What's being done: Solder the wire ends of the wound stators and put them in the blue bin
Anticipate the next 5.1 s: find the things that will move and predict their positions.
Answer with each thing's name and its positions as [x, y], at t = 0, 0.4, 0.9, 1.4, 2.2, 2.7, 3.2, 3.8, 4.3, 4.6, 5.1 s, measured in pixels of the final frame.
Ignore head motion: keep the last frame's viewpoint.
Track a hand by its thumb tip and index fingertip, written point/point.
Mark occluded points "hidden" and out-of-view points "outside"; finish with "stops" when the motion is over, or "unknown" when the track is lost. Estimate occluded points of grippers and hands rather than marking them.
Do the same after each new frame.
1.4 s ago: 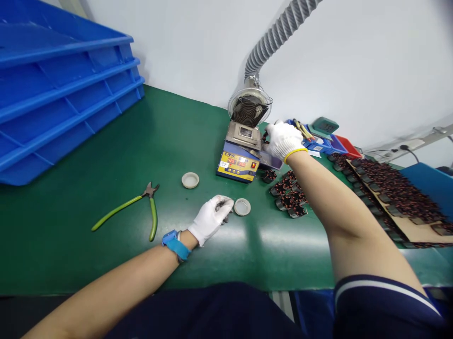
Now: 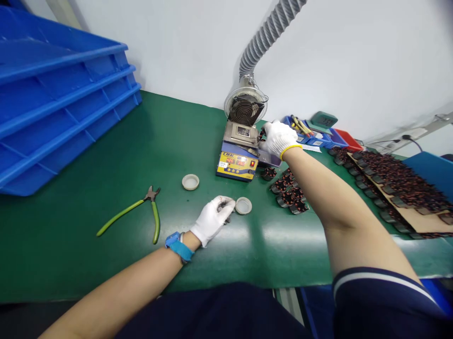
copper-wound stator: [263, 136] [266, 137] [269, 139] [256, 193] [228, 217] [229, 218] [225, 234] [235, 230] [230, 223] [228, 217] [226, 227]
left hand: [236, 203]/[232, 205] [236, 203]/[232, 205] [236, 203]/[232, 204] [237, 206]/[236, 205] [221, 200]/[231, 200] [221, 201]/[236, 207] unknown
right hand: [260, 142]/[265, 131] [262, 143]/[267, 133] [266, 145]/[271, 136] [251, 204]/[252, 182] [245, 228]/[247, 217] [249, 226]/[246, 223] [246, 223]/[247, 229] [247, 227]/[247, 230] [253, 218]/[253, 223] [293, 205]/[290, 206] [225, 244]/[223, 208]

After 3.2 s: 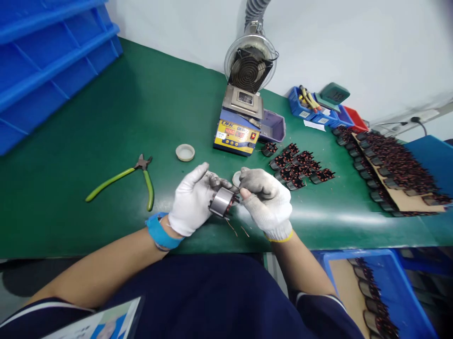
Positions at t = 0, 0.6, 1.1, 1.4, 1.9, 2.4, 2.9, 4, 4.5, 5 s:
copper-wound stator: [222, 202] [233, 198] [227, 192] [226, 186] [223, 197] [269, 146] [244, 175] [264, 180] [260, 176] [253, 166]
right hand: [244, 191]/[246, 197] [246, 195]/[245, 197] [253, 187]/[252, 191] [295, 176]/[292, 178] [222, 212]/[220, 178] [258, 154]/[267, 129] [242, 183]/[239, 157] [260, 189]/[258, 170] [261, 176]/[256, 169] [253, 167]/[256, 168]

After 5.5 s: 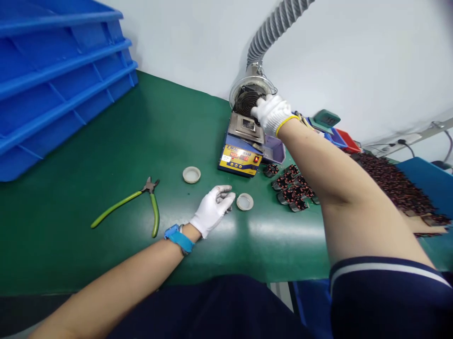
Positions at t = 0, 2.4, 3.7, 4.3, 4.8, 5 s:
copper-wound stator: [258, 113] [403, 319] hidden hidden hidden hidden
copper-wound stator: hidden hidden [240, 214] [249, 241] [250, 241] [239, 214]
right hand: [261, 117]/[257, 111] [378, 297]/[403, 309] [250, 230]/[255, 218] [254, 229]/[251, 228] [259, 232]/[255, 232] [294, 235]/[292, 233]

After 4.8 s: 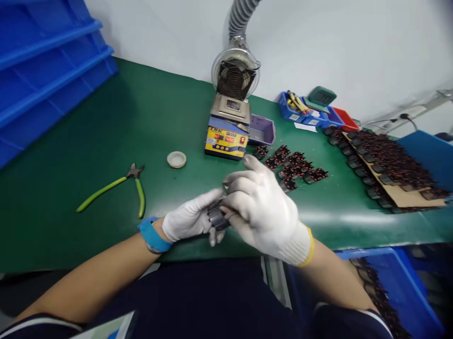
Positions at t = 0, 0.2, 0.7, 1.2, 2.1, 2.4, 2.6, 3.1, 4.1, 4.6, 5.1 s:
copper-wound stator: [219, 216] [214, 193] [211, 222] [231, 227] [255, 209] [252, 194] [251, 189] [249, 175] [236, 89] [246, 84] [255, 81]
right hand: [226, 205]/[225, 206] [268, 207]/[265, 205] [212, 230]/[213, 208] [232, 236]/[229, 213] [252, 218]/[255, 197] [251, 203]/[249, 184] [246, 200]/[247, 182] [250, 185]/[247, 166] [233, 81]/[237, 80] [238, 76]/[246, 85] [245, 76]/[252, 87]

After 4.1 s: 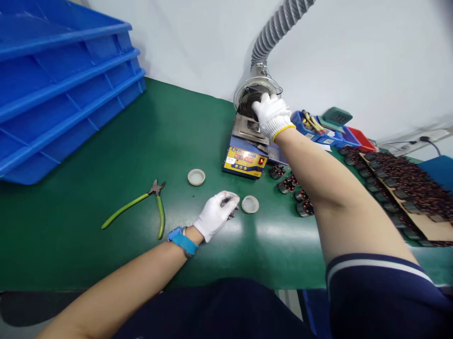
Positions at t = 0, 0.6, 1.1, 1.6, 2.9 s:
copper-wound stator: [259, 111] [270, 108] [280, 107] [311, 120] [284, 277]
left hand: [240, 197]/[236, 201] [240, 198]/[237, 202] [241, 199]/[237, 202] [243, 201]/[237, 202] [287, 256]/[277, 249]
right hand: [257, 105]/[260, 103] [263, 101]/[270, 109] [270, 102]/[276, 112] [315, 112]/[309, 117] [276, 291]/[280, 258]

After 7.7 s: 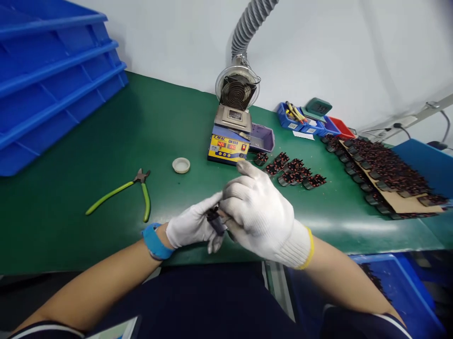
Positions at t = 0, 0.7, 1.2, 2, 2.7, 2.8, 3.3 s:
copper-wound stator: [217, 221] [227, 215] [242, 223] [245, 221] [250, 229] [250, 229] [249, 233]
right hand: [223, 208]/[224, 213] [227, 223]/[226, 201] [247, 230]/[242, 210] [245, 229]/[246, 209] [252, 238]/[249, 216] stops

